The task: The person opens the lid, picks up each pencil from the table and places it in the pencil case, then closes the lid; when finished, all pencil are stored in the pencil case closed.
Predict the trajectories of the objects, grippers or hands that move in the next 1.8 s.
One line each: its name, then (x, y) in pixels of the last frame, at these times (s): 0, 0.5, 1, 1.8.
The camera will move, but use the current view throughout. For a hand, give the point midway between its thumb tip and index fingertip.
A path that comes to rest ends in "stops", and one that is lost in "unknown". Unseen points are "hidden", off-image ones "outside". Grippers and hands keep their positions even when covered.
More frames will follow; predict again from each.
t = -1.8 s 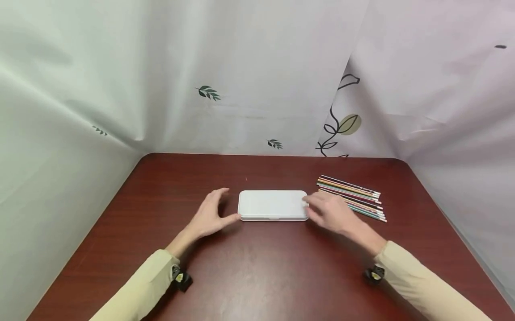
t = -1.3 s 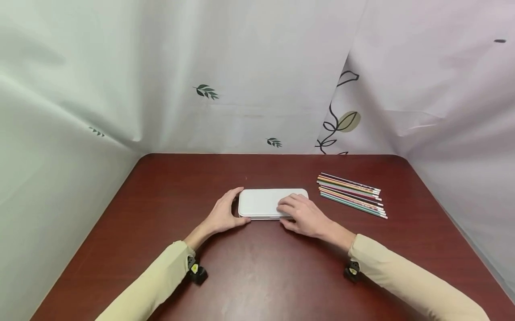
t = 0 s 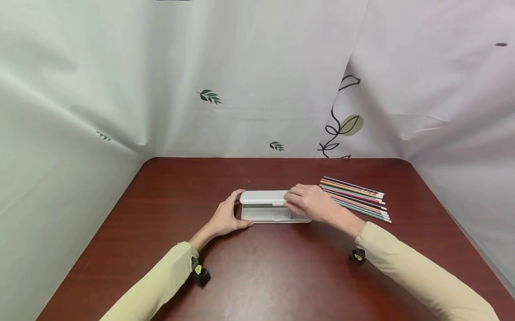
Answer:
right hand: (281, 204) (297, 189) (303, 176) (304, 168)

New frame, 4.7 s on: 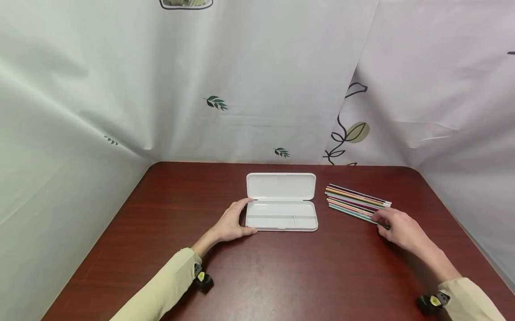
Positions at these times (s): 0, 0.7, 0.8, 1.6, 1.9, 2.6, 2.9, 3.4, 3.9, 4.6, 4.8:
teal pencil: (361, 218) (360, 218) (357, 216) (310, 206) (295, 206) (281, 206) stops
right hand: (376, 228) (375, 226) (372, 225) (326, 211) (310, 209) (293, 208) (292, 208) (327, 205) (366, 217) (377, 223) (376, 223)

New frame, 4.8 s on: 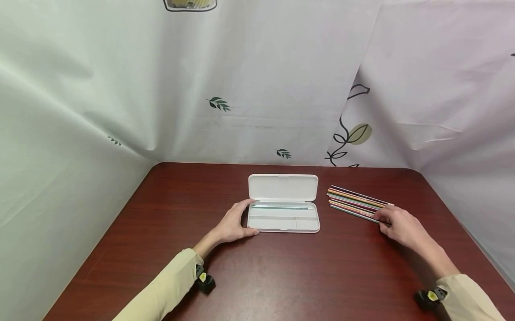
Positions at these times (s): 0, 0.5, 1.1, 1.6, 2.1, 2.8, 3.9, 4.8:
teal pencil: (364, 217) (363, 217) (359, 215) (352, 213) (337, 210) (313, 207) (284, 209) (282, 211)
right hand: (378, 225) (378, 226) (375, 223) (368, 221) (355, 217) (330, 211) (300, 212) (294, 211)

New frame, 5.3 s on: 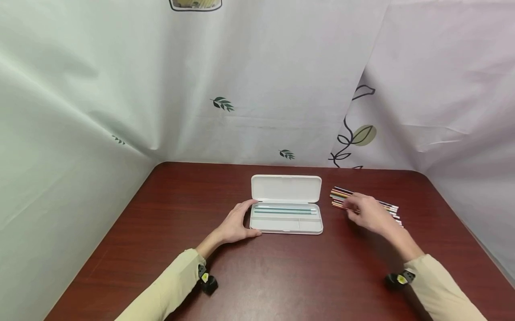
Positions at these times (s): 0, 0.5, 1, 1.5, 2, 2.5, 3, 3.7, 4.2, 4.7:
red pencil: (367, 216) (367, 216) (367, 215) (366, 216) (367, 217) (367, 218) (362, 218) (345, 214) (330, 213) (316, 212)
right hand: (345, 211) (383, 224) (388, 226) (388, 227) (388, 228) (389, 230) (384, 228) (369, 224) (353, 221) (339, 218)

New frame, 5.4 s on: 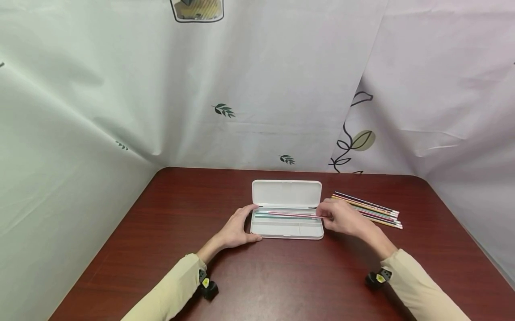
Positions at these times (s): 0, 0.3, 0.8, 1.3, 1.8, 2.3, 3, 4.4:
red pencil: (299, 215) (292, 216) (286, 218) stops
right hand: (321, 220) (313, 220) (307, 221) (304, 220) (352, 217) (386, 226) stops

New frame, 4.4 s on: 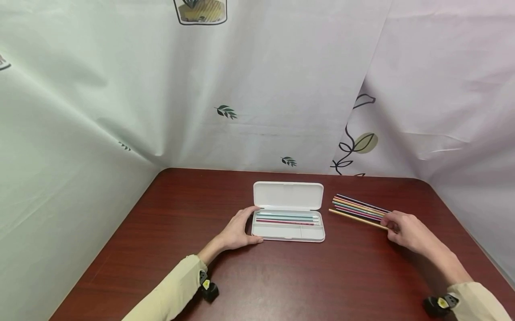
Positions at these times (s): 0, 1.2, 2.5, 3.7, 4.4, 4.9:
yellow pencil: (365, 221) (345, 220) (300, 218) (286, 222) stops
right hand: (387, 232) (366, 228) (325, 223) (309, 226) (314, 222) (354, 221)

